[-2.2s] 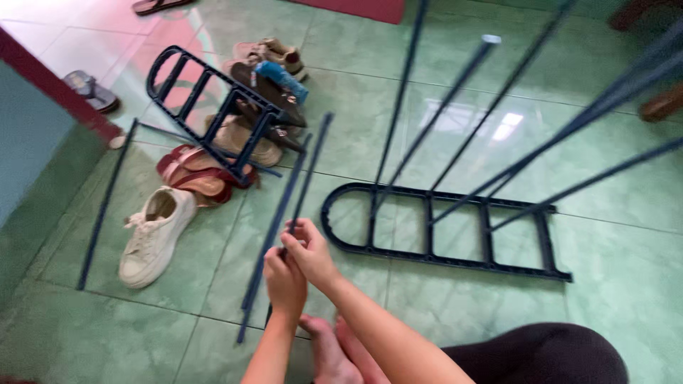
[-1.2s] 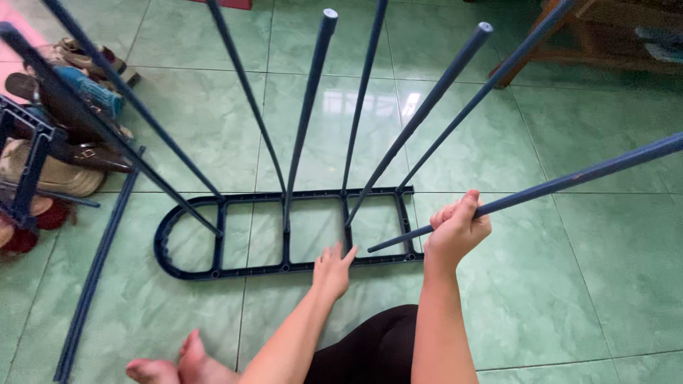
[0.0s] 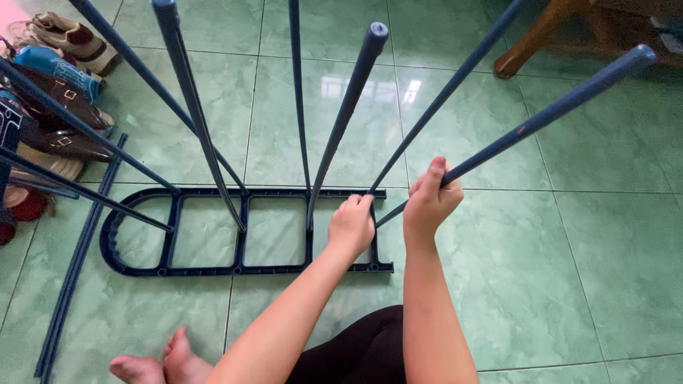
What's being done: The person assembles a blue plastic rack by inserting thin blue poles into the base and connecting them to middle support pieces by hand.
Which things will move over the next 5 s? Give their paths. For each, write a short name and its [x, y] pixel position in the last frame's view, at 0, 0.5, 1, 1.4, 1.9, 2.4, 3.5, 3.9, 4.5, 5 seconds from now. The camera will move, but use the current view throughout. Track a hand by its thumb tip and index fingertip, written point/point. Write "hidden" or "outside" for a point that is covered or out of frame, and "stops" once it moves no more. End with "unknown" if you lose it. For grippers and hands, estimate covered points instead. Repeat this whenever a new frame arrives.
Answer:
thin blue pole: [510, 139] [506, 138] [473, 122] [470, 115] [443, 148] [431, 129] [397, 204] stops
thin blue pole: [78, 258] [78, 258] [78, 258] [78, 258] [78, 258] [78, 258] [78, 258] [78, 258] [137, 245] [121, 252]
left hand: [365, 215]/[370, 199] [378, 191]/[385, 180] [490, 124]/[462, 155] [486, 115]/[453, 149] [465, 136]/[442, 161] [445, 126]/[424, 152] [350, 215]/[340, 181] [211, 271]/[205, 253] [120, 318]/[111, 308] [116, 337]/[116, 337]
right hand: [443, 159]/[426, 184] [437, 158]/[421, 182] [403, 164]/[399, 159] [411, 160]/[405, 148] [407, 174]/[396, 171] [418, 162]/[406, 161] [378, 200]/[428, 197] [221, 262]/[233, 235] [127, 319]/[125, 290] [126, 312]/[134, 294]

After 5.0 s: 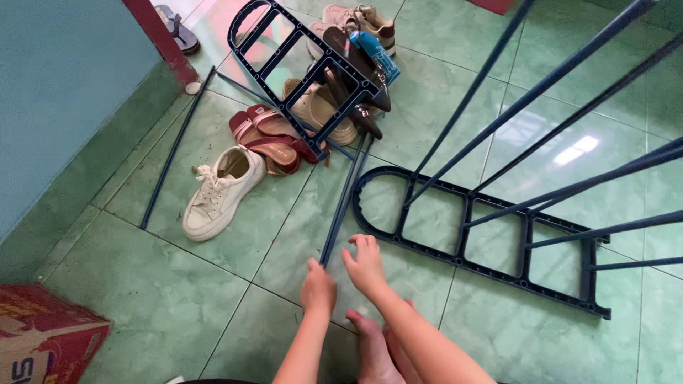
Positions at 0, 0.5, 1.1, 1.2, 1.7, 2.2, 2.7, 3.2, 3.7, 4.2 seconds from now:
thin blue pole: [344, 203] [376, 148] [475, 109] [462, 119] [460, 134] [475, 138] [473, 133] [493, 155] [497, 149] [509, 167]
left hand: [321, 268]/[318, 267] [343, 275]/[337, 266] [444, 214]/[439, 197] [430, 208]/[431, 202] [419, 211]/[420, 204] [436, 208]/[437, 200] [456, 179]/[457, 158] [457, 191]/[457, 178] [464, 197]/[469, 176] [469, 203]/[474, 194]
right hand: [345, 252]/[352, 240] [354, 203]/[352, 208] [456, 135]/[451, 159] [444, 149]/[441, 176] [427, 162]/[430, 189] [438, 167]/[436, 185] [446, 142]/[450, 172] [468, 151]/[460, 182] [465, 163]/[461, 192] [480, 166]/[477, 196]

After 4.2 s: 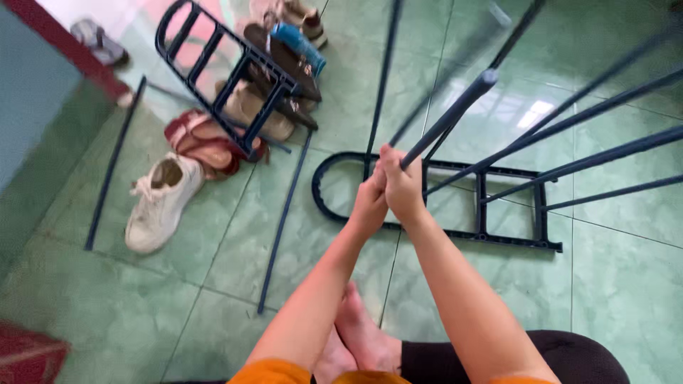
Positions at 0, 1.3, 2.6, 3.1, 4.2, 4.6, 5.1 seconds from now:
thin blue pole: [425, 143] [410, 137] [412, 129] [409, 123] [436, 120] stops
thin blue pole: [284, 221] [284, 221] [284, 221] [288, 227] [447, 125] [611, 120] [576, 116]
left hand: [394, 181]/[399, 173] [388, 182]/[391, 176] [380, 215]/[368, 185] [290, 241]/[281, 229] [369, 220]/[369, 212] [482, 201]/[486, 190] [471, 188]/[477, 180]
right hand: [385, 145]/[389, 174] [370, 152]/[383, 177] [381, 139]/[380, 168] [357, 171]/[367, 179] [381, 171]/[383, 175] [522, 143]/[507, 177] [506, 136]/[494, 169]

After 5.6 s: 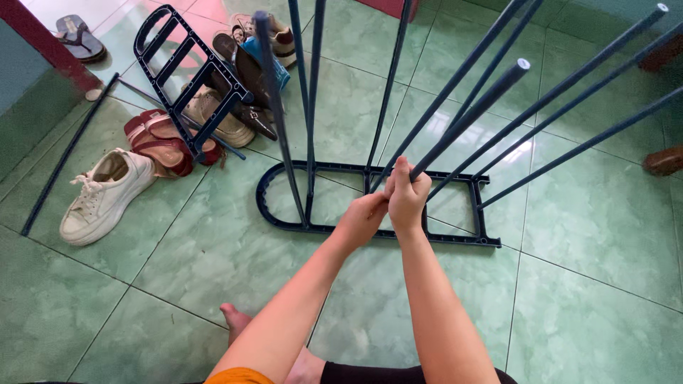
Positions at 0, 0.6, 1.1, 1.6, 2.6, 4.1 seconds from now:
thin blue pole: [445, 144] [413, 124] [407, 135] [400, 134] [391, 167] [390, 159]
left hand: [384, 201]/[390, 199] [435, 122]/[423, 142] [422, 127]/[406, 155] [418, 120]/[407, 141] [411, 148]/[400, 169] [367, 169]/[385, 171]
right hand: [402, 157]/[397, 186] [376, 160]/[383, 144] [375, 170]/[372, 160] [377, 165]/[381, 151] [375, 176]/[373, 164] [382, 118]/[376, 151]

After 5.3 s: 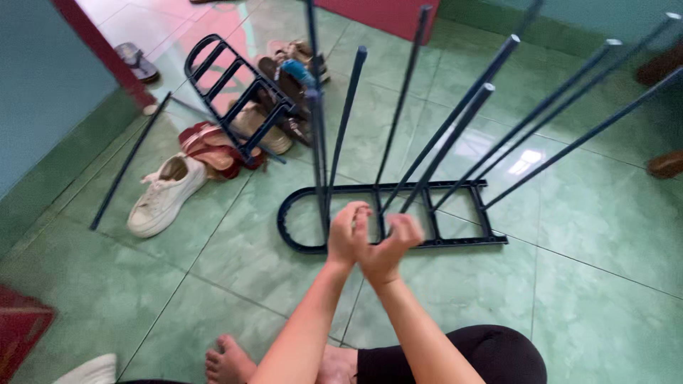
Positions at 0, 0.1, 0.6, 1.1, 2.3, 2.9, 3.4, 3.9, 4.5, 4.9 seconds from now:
thin blue pole: [130, 160] [130, 160] [130, 160] [133, 146] [224, 128] [225, 139] [242, 159] [495, 135] [586, 175] [584, 188]
thin blue pole: [227, 129] [227, 129] [227, 129] [227, 129] [253, 145] [287, 209] [290, 210] [303, 189] stops
dark blue ladder-shaped rack base panel: [388, 217] [388, 217] [388, 217] [388, 217] [388, 217] [388, 217] [388, 217] [388, 217] [374, 218] [380, 211]
left hand: [361, 210]/[364, 207] [336, 222]/[335, 223] [165, 220]/[164, 220] [130, 192]/[121, 189] [246, 210]/[244, 208] [274, 239]/[272, 234] [283, 260]/[280, 258] [366, 254]/[367, 247] [379, 253]/[369, 236] [383, 244]/[371, 231]
right hand: [367, 221]/[393, 212] [327, 227]/[341, 215] [168, 222]/[169, 210] [151, 177]/[152, 170] [291, 192]/[297, 194] [320, 287]/[320, 301] [319, 266]/[320, 268] [383, 202]/[386, 215] [483, 198]/[472, 222] [492, 199]/[479, 222]

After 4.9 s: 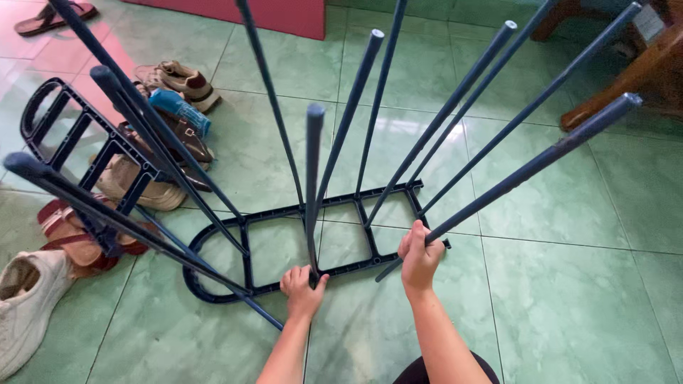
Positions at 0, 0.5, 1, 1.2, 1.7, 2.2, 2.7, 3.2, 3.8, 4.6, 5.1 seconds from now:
thin blue pole: [507, 186] [523, 196] [493, 202] [465, 195] [464, 194] [460, 214] [447, 217] [461, 209] [462, 233] stops
thin blue pole: [208, 269] [208, 269] [208, 269] [208, 269] [208, 269] [208, 269] [208, 269] [208, 269] [196, 262] [201, 259] [113, 257]
dark blue ladder-shaped rack base panel: [315, 243] [328, 237] [336, 237] stops
left hand: [327, 280]/[311, 269] [328, 272]/[317, 261] [363, 270]/[354, 255] [455, 244]/[433, 196] [508, 172]/[481, 203] [496, 195]/[486, 214] [473, 199]/[459, 220] [482, 208]/[460, 206] [262, 301]/[258, 298] [255, 286]/[259, 280] [245, 268]/[269, 271]
right hand: [421, 222]/[414, 250] [431, 227]/[423, 254] [418, 228]/[412, 255] [398, 232]/[392, 229] [406, 210]/[408, 203] [403, 218]/[405, 206] [394, 220]/[391, 204] [403, 221]/[409, 214] [275, 300]/[280, 292] [299, 305]/[313, 311] [350, 288]/[342, 288]

